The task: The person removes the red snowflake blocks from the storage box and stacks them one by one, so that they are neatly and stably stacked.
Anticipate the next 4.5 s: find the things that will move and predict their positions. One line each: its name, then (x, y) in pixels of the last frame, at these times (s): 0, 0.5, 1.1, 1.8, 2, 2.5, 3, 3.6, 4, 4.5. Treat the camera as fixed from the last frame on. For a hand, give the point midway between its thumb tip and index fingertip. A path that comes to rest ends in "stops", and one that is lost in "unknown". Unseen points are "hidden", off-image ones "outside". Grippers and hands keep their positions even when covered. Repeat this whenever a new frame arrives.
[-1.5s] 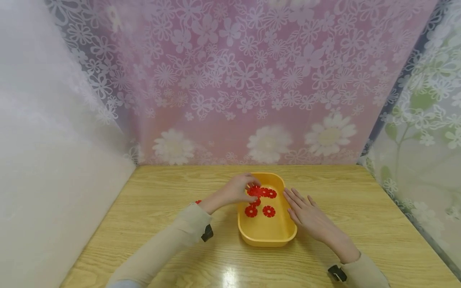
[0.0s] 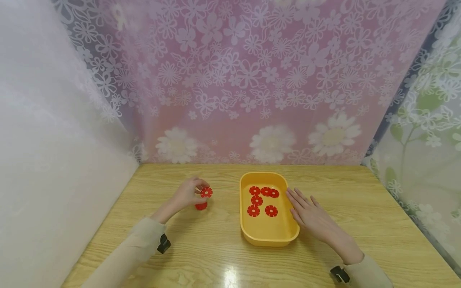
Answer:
red snowflake block: (206, 192) (201, 202) stops
left hand: (216, 193) (211, 202) (212, 204) (212, 196) (215, 189) (232, 182) (260, 183) (281, 198) (283, 209) (281, 212)

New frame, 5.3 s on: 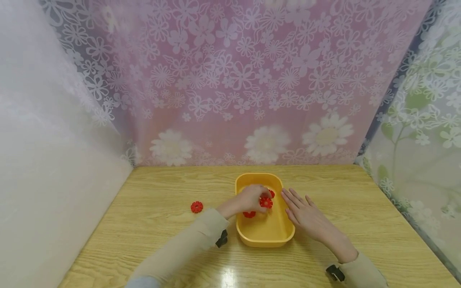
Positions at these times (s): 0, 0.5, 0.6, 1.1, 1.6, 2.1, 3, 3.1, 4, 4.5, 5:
red snowflake block: (266, 202) (260, 192) (259, 192) (245, 188) (226, 184) (206, 184) (196, 202) stops
left hand: (276, 204) (272, 195) (271, 194) (257, 190) (237, 185) (218, 184) (206, 203) (206, 204) (208, 206) (209, 196) (225, 187)

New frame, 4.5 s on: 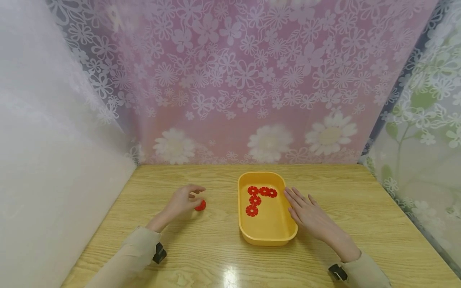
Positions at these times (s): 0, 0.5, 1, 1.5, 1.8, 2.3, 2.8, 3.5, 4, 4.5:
red snowflake block: (251, 210) (251, 210) (251, 210) (251, 210) (251, 210) (251, 210) (253, 210) (254, 213) (258, 205) (257, 193)
left hand: (212, 194) (228, 186) (250, 181) (265, 194) (266, 203) (262, 211) (261, 211) (262, 214) (267, 207) (267, 194)

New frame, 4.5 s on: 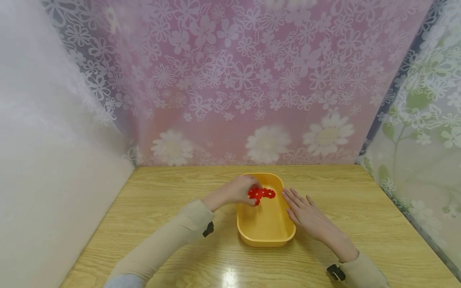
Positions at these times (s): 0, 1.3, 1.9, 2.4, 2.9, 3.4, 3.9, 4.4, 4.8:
red snowflake block: (255, 194) (205, 185) (198, 198) (197, 203) stops
left hand: (265, 195) (216, 187) (208, 199) (206, 204) (207, 206) (207, 206) (210, 190) (232, 181) (253, 178)

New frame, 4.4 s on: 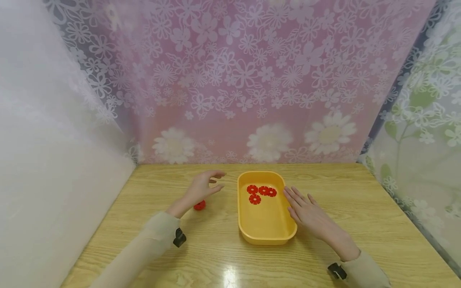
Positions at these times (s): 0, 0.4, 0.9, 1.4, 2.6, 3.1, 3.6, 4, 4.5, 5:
red snowflake block: (254, 199) (254, 199) (254, 199) (254, 199) (258, 198) (259, 189) (254, 184) (237, 182) (210, 180) (196, 185)
left hand: (233, 179) (254, 177) (267, 188) (267, 198) (267, 200) (269, 191) (264, 185) (248, 181) (221, 181) (206, 185)

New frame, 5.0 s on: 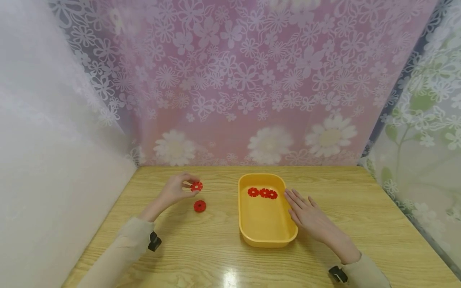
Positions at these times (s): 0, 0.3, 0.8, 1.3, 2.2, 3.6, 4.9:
red snowflake block: (197, 186) (194, 189) (195, 197) (198, 203) stops
left hand: (207, 186) (205, 190) (206, 197) (209, 203) (210, 206) (234, 184) (267, 185)

